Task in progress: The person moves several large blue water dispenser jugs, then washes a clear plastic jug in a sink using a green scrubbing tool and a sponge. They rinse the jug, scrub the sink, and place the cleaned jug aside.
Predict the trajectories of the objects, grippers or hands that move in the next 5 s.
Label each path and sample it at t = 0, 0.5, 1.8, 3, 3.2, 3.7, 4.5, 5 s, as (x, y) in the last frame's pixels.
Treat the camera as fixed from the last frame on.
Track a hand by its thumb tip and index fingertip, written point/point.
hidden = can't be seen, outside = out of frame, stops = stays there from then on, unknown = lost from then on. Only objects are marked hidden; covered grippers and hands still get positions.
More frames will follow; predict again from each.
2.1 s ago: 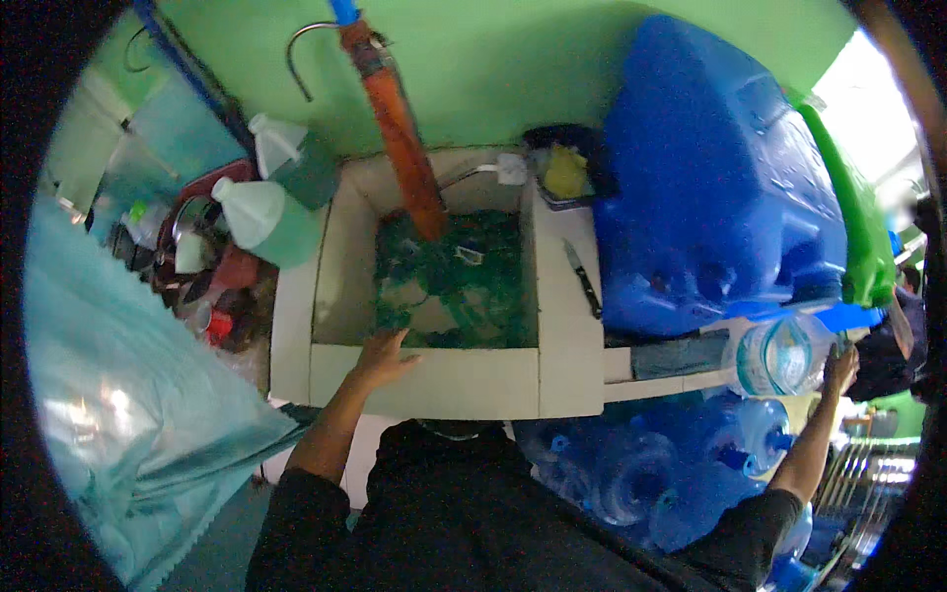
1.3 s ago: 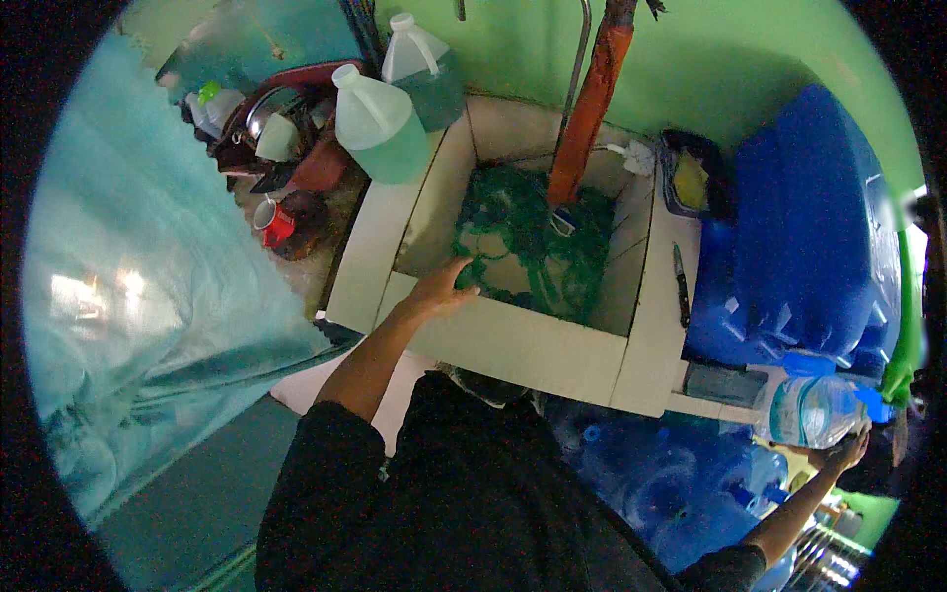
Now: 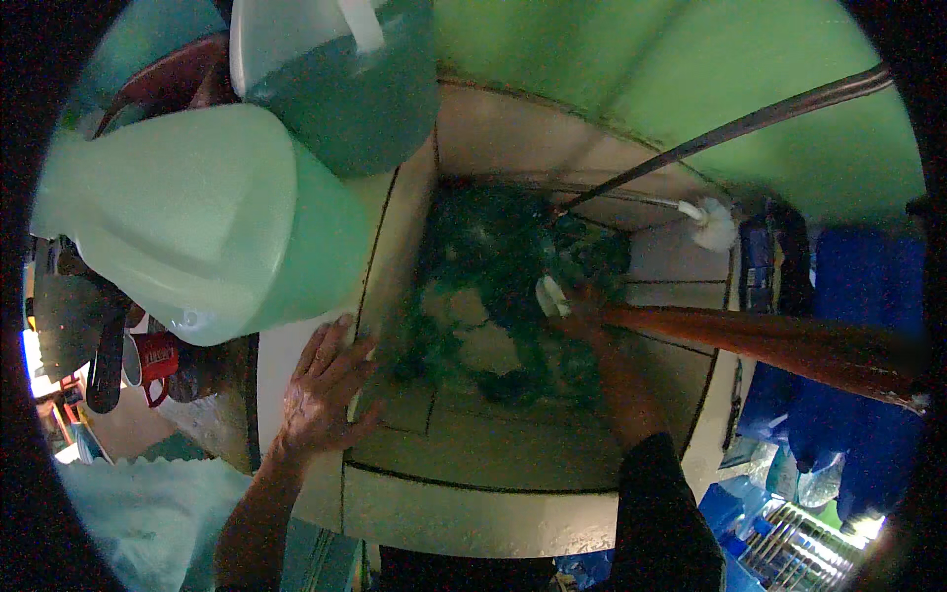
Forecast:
small white scrub brush: (552, 296) (588, 261) (615, 243) stops
metal spoon: hidden hidden hidden (515, 262) (520, 260) (560, 259) (585, 260) (585, 260)
large bunch of green plastic seals: (511, 289) (511, 289) (469, 299) (489, 338) (493, 326) (493, 326) (493, 326) (482, 324)
right hand: (552, 302)/(576, 269) (567, 275)/(589, 250) (489, 308)/(507, 273) (480, 309)/(472, 280) (511, 263)/(524, 258) (553, 266)/(561, 251) (543, 251)/(549, 240) (483, 249)/(492, 228)

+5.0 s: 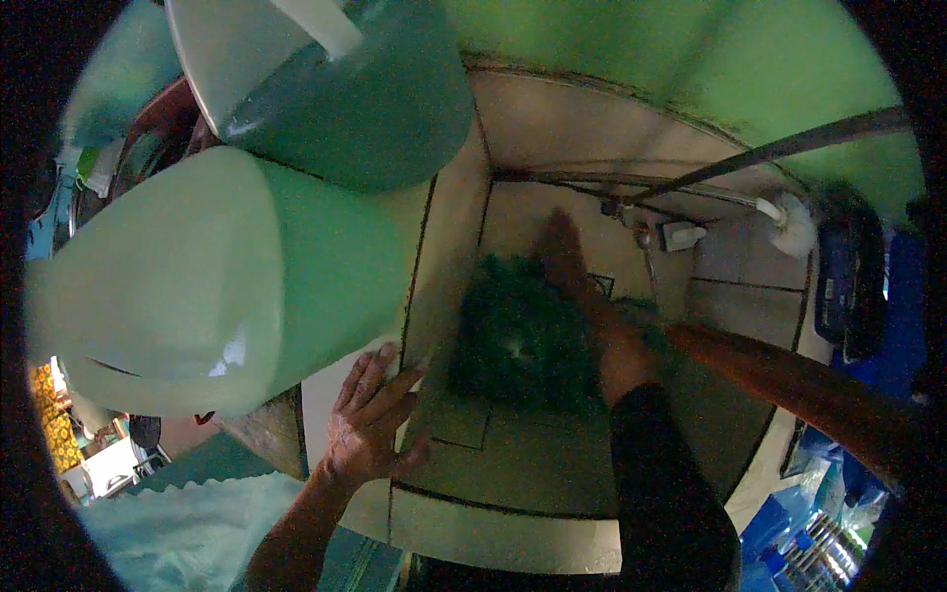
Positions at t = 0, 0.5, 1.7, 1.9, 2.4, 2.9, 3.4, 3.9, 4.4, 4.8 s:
large bunch of green plastic seals: (528, 339) (559, 367) (554, 327) (571, 327) (665, 516) outside (558, 486) (510, 414) (521, 422) (522, 423)
left hand: (420, 432)/(410, 401) (419, 422)/(414, 393) (562, 370)/(546, 335) (578, 359)/(571, 321) (623, 432)/(631, 406) outside (541, 494)/(555, 480) (501, 385)/(498, 364) (520, 427)/(524, 405) (491, 441)/(494, 425)
right hand: (538, 242)/(546, 219) (529, 348)/(536, 320) (570, 325)/(558, 322) (594, 323)/(579, 316) (663, 447)/(658, 414) outside (554, 487)/(550, 472) (536, 415)/(539, 410) (486, 448)/(488, 441) (479, 461)/(485, 455)

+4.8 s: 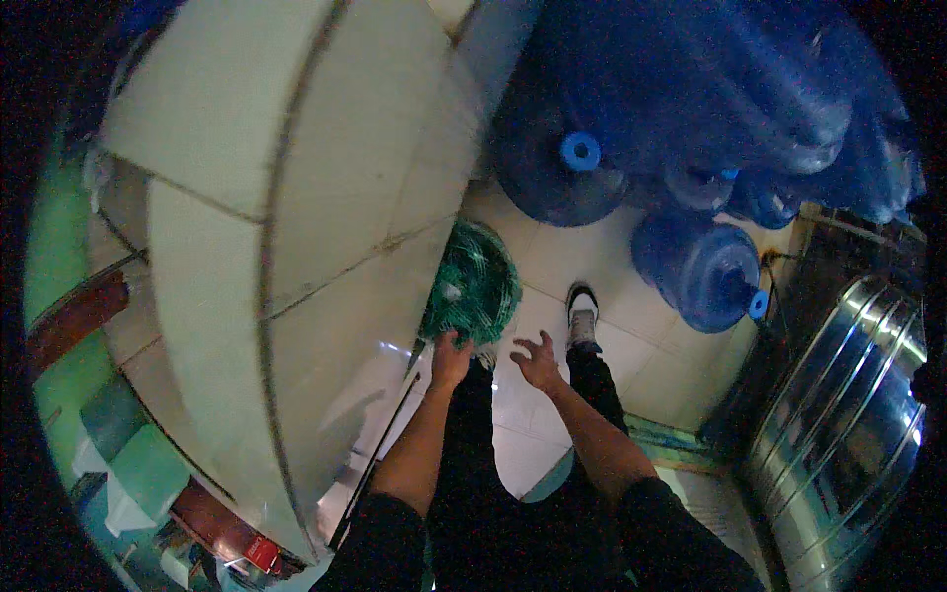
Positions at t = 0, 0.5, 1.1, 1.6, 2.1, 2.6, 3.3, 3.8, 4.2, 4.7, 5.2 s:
medium bunch of green plastic seals: (248, 259) (248, 259) (271, 263) (332, 250) (344, 255) (351, 267) (358, 265) (348, 258) (375, 247) (351, 229) (174, 260)
left hand: (471, 339)/(457, 327) (404, 528)/(354, 507) (280, 294)/(267, 317) (348, 287)/(333, 289) (279, 242)/(270, 238) (316, 285)/(302, 273) (307, 276)/(279, 270) (315, 272)/(292, 267) (369, 311)/(357, 311) (348, 235)/(347, 231) (181, 309)/(172, 292)
right hand: (508, 359)/(511, 345) (543, 373)/(535, 368) (259, 265)/(241, 222) (331, 255)/(324, 244) (300, 237)/(289, 227) (348, 258)/(337, 255) (324, 229)/(321, 228) (312, 211)/(313, 209) (351, 171)/(361, 169) (332, 232)/(345, 234) (151, 294)/(174, 275)

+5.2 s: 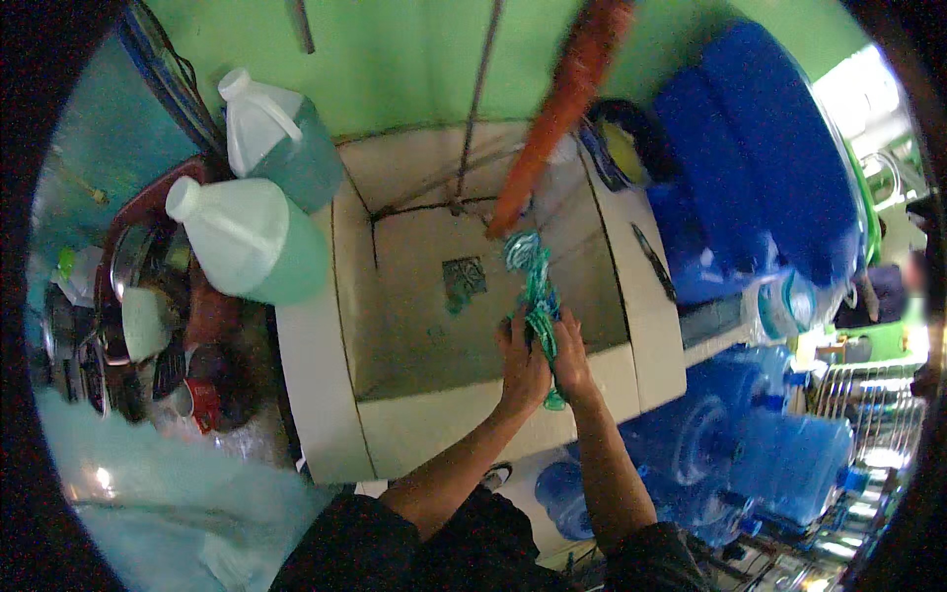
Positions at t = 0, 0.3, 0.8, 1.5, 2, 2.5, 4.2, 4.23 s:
large bunch of green plastic seals: hidden (483, 407) (483, 407) (483, 407) (499, 405) (533, 428) hidden hidden
medium bunch of green plastic seals: (537, 300) (633, 397) (487, 425) (466, 415) (475, 409) hidden hidden hidden
left hand: (538, 338)/(526, 311) (622, 445)/(618, 407) (495, 424)/(478, 411) (466, 418)/(449, 396) (474, 430)/(466, 406) (502, 495)/(510, 472) (486, 369)/(471, 341) (476, 342)/(455, 317)
right hand: (552, 323)/(541, 315) (625, 430)/(622, 406) (492, 421)/(489, 416) (452, 434)/(463, 425) (478, 421)/(479, 414) (521, 457)/(527, 452) (559, 486)/(543, 477) (588, 496)/(564, 489)

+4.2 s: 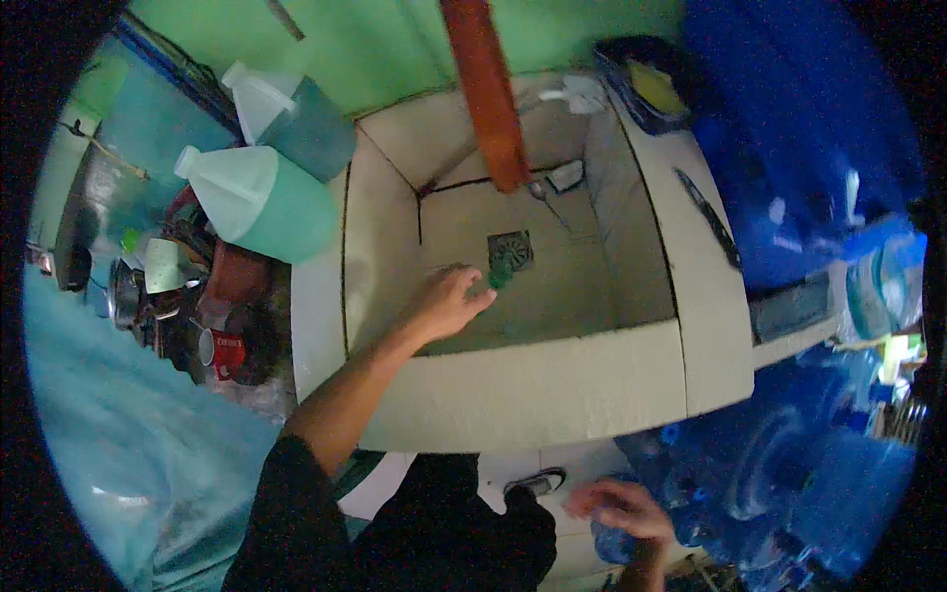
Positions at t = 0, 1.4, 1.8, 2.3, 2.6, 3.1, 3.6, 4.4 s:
small clump of green plastic scraps: (500, 275) (494, 275) (518, 323) (520, 353) (521, 326) (632, 414) (565, 425) hidden
left hand: (492, 303)/(475, 278) (489, 333)/(493, 329) (503, 340)/(505, 339) (519, 369)/(519, 367) (520, 344)/(522, 342) (614, 441)/(620, 425) (556, 429)/(557, 399) (489, 309)/(503, 292)
right hand: (602, 514)/(579, 499) (501, 288)/(501, 274) (534, 327)/(533, 322) (532, 367)/(531, 363) (541, 336)/(541, 334) (634, 455)/(635, 430) (558, 426)/(555, 422) (595, 483)/(600, 477)

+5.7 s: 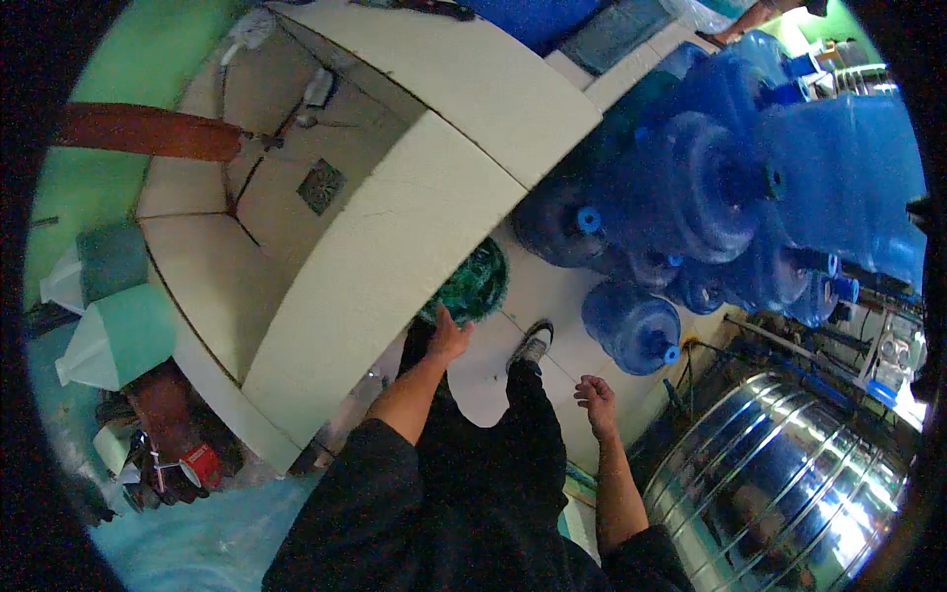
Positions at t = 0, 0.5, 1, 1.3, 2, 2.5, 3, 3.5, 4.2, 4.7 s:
small green plastic scrap: hidden (508, 367) (508, 367) (526, 307) (536, 288) hidden hidden hidden hidden hidden
large blue round water jug: (846, 181) (846, 181) (846, 181) (846, 181) (846, 181) (846, 181) (846, 181) (842, 168) (877, 165) (295, 99)
left hand: (472, 324)/(439, 303) (459, 344)/(453, 328) (492, 337)/(494, 325) (484, 332)/(484, 321) (475, 323)/(462, 308) (520, 371)/(513, 345) (486, 342)/(483, 284) (508, 327)/(479, 277) (235, 326)/(222, 284) (73, 373)/(45, 292)
right hand: (585, 382)/(582, 379) (532, 350)/(538, 351) (501, 328)/(503, 337) (511, 317)/(514, 322) (489, 305)/(504, 282) (589, 375)/(601, 350) (791, 324)/(813, 314) unknown

